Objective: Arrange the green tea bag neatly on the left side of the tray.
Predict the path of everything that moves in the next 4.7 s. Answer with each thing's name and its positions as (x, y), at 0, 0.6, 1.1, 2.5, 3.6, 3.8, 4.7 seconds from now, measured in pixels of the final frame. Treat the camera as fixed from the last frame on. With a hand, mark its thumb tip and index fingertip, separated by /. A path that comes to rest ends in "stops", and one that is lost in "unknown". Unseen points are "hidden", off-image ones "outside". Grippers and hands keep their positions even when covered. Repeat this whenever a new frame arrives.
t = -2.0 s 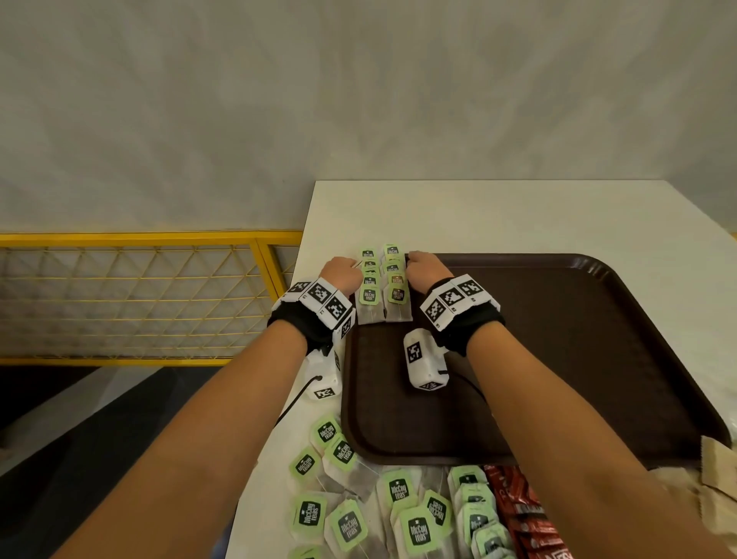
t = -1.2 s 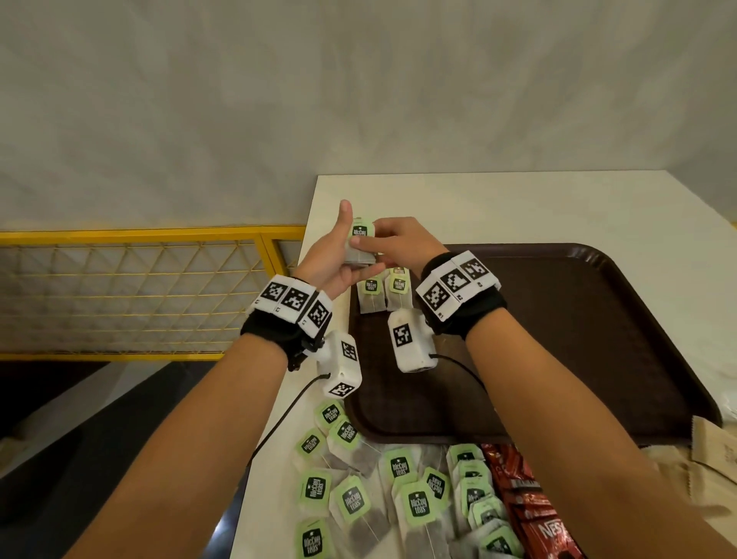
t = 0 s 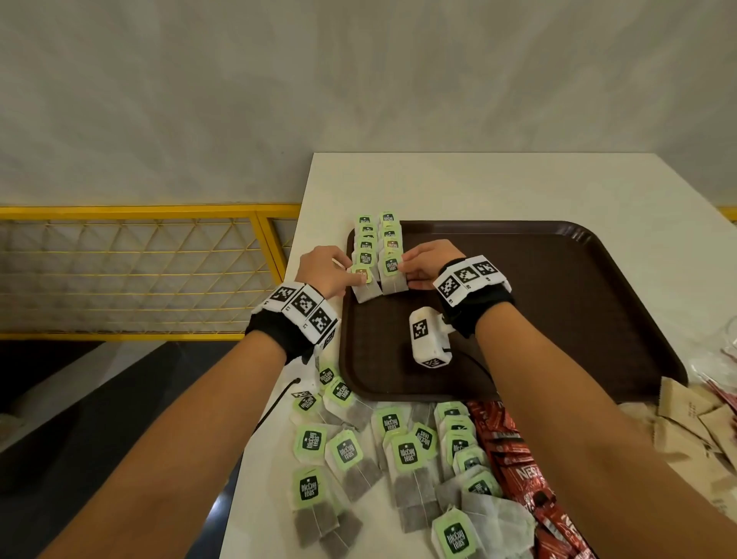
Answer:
bunch of green-tagged tea bags: hidden hidden hidden hidden (342, 395) (354, 395) (358, 394)
left hand: (369, 277)/(352, 267) (370, 295)/(367, 263) (369, 290)/(362, 256) (363, 480)/(337, 403) (328, 344)/(374, 351) (360, 366)/(382, 357) (367, 373)/(368, 340)
right hand: (398, 270)/(401, 263) (388, 291)/(404, 285) (397, 276)/(408, 280) (407, 501)/(392, 421) (339, 425)/(336, 375) (355, 417)/(334, 328) (456, 499)/(436, 432)

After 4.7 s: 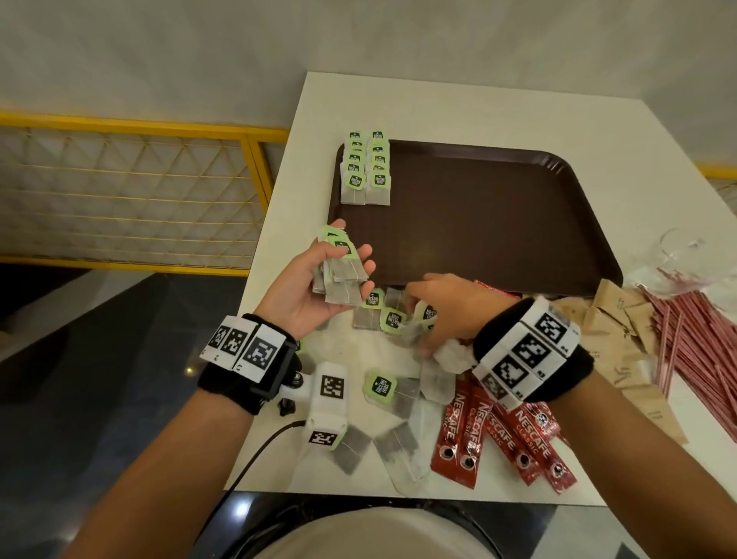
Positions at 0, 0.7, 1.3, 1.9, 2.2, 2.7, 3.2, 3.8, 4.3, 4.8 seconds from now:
bunch of green-tagged tea bags: (339, 266) (370, 270) (346, 259) (340, 248) (336, 252) (344, 255) (342, 254) (334, 247) stops
left hand: (347, 248)/(350, 221) (353, 215)/(400, 231) (347, 233)/(365, 229) (340, 226)/(361, 232) (337, 227)/(356, 230) (305, 207)/(368, 223) (317, 217)/(374, 224) (305, 211)/(357, 219) (296, 212)/(368, 216) (290, 208)/(361, 212)
right hand: (416, 355)/(404, 309) (353, 277)/(348, 241) (346, 245)/(345, 228) (360, 292)/(352, 277) (391, 214)/(377, 201) (359, 238)/(359, 216) (344, 237)/(345, 217) (385, 206)/(366, 186) (331, 227)/(337, 212) (329, 232)/(340, 225)

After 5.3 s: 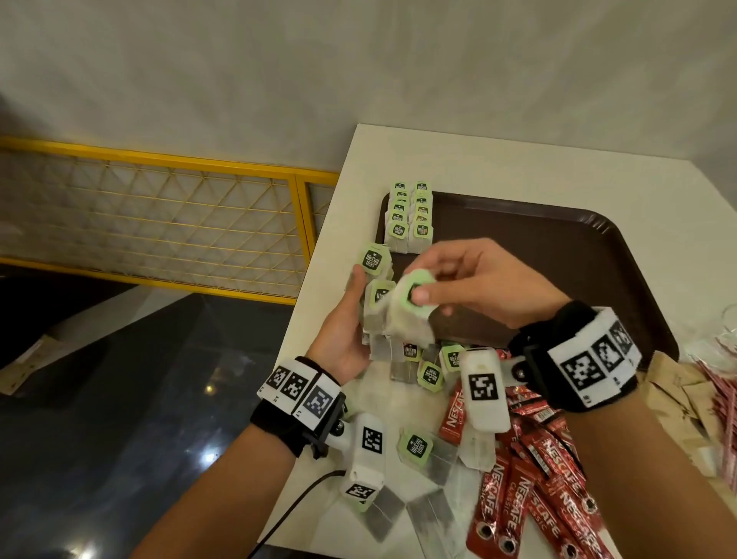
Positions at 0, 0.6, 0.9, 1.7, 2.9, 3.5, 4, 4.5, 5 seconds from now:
bunch of green-tagged tea bags: (380, 305) (385, 319) (384, 325) (388, 319) (394, 315) (392, 314) (384, 312) (373, 306) (368, 295)
green-tagged tea bag: hidden hidden hidden hidden hidden hidden (383, 265) (397, 256) (380, 277)
left hand: (359, 267)/(408, 276) (369, 270)/(398, 275) (354, 267)/(404, 278) (375, 273)/(395, 273) (367, 279)/(382, 274) (355, 266)/(375, 269) (382, 283)/(388, 280) (377, 280)/(375, 259) (375, 268)/(378, 258)
right hand: (412, 294)/(403, 275) (413, 274)/(403, 240) (412, 256)/(404, 253) (394, 308)/(385, 283) (401, 296)/(402, 290) (407, 312)/(395, 310) (382, 288)/(413, 276) (405, 259)/(411, 255) (383, 270)/(386, 240)

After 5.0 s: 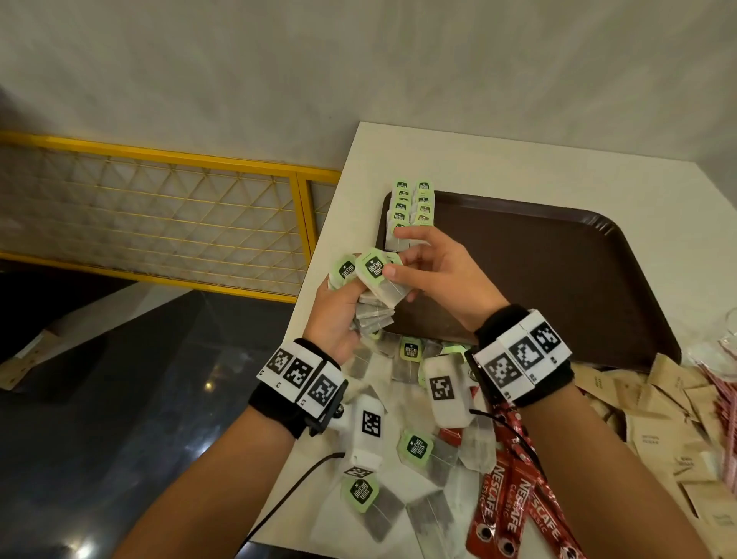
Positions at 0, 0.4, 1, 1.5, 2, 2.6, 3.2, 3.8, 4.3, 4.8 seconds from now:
bunch of green-tagged tea bags: (368, 295) (373, 287) (375, 269) (369, 266) (331, 261) (329, 261) (343, 265) (346, 267) stops
green-tagged tea bag: (381, 277) (383, 267) (407, 238) (408, 241) (407, 240) (435, 222) (422, 240) (423, 246) (416, 239) hidden
left hand: (376, 268)/(379, 258) (381, 263)/(384, 249) (387, 242)/(386, 224) (388, 245)/(381, 229) (348, 236)/(336, 228) (343, 235)/(333, 227) (357, 242)/(348, 233) (359, 245)/(350, 236) (362, 243)/(353, 241) (360, 238)/(355, 239)
right hand: (384, 270)/(388, 240) (382, 260)/(383, 236) (404, 234)/(412, 241) (402, 241)/(397, 242) (398, 240)/(405, 238) (427, 221)/(435, 221) (416, 246)/(436, 235) (423, 255)/(435, 246) (404, 259)/(417, 259) (398, 253)/(402, 254)

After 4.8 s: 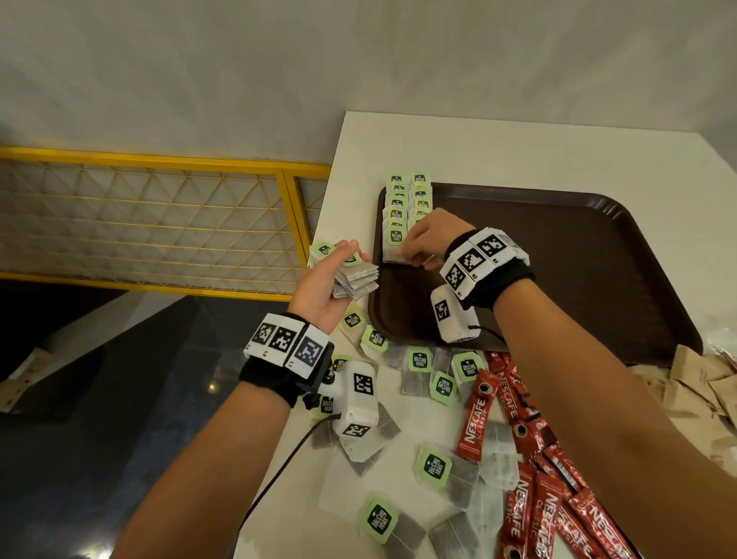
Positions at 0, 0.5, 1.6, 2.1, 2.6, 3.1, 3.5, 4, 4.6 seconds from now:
bunch of green-tagged tea bags: (348, 271) (358, 264) (341, 270) (357, 264) (371, 267) (381, 275) (375, 263) (363, 264) (343, 263)
green-tagged tea bag: hidden (385, 243) (411, 242) (426, 243) (423, 256) (422, 254) hidden hidden hidden
green-tagged tea bag: hidden hidden hidden hidden hidden hidden hidden (389, 226) (401, 249)
green-tagged tea bag: hidden hidden hidden hidden hidden hidden hidden (397, 256) (415, 239)
left hand: (358, 244)/(352, 245) (367, 249)/(378, 243) (351, 245)/(348, 239) (375, 253)/(373, 247) (393, 258)/(389, 257) (401, 261)/(399, 262) (383, 228)/(392, 239) (386, 239)/(391, 229) (357, 242)/(365, 245)
right hand: (398, 254)/(402, 255) (374, 250)/(377, 249) (398, 254)/(405, 249) (429, 243)/(433, 244) (427, 258)/(442, 255) (429, 276)/(434, 274) (388, 248)/(407, 256) (397, 255)/(403, 240) (411, 243)/(407, 239)

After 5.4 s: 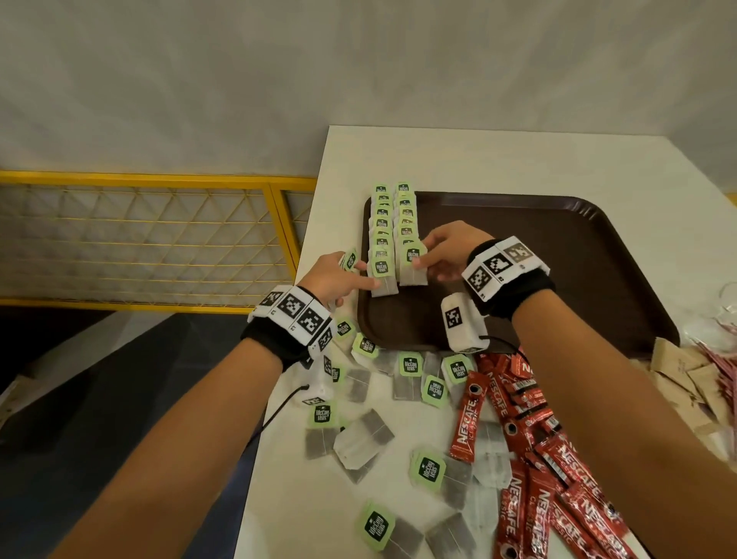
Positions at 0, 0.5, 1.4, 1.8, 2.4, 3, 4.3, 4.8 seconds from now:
bunch of green-tagged tea bags: (349, 263) (349, 253) (349, 233) (365, 259) (343, 264) (346, 249) (361, 255) (378, 263)
green-tagged tea bag: hidden hidden hidden (385, 233) (382, 278) (385, 292) (382, 281) hidden
green-tagged tea bag: hidden hidden hidden (369, 265) (347, 270) (371, 265) (409, 280) (411, 289)
left hand: (379, 281)/(366, 270) (384, 296)/(364, 257) (379, 215)/(368, 229) (383, 234)/(395, 231) (353, 246)/(364, 243) (374, 238)/(375, 236) (382, 283)/(366, 259) (371, 211)/(408, 237)
right hand: (414, 268)/(420, 257) (399, 273)/(422, 273) (401, 241)/(419, 241) (385, 238)/(398, 236) (391, 283)/(393, 284) (373, 250)/(383, 253) (411, 289)/(421, 283) (378, 252)/(381, 254)

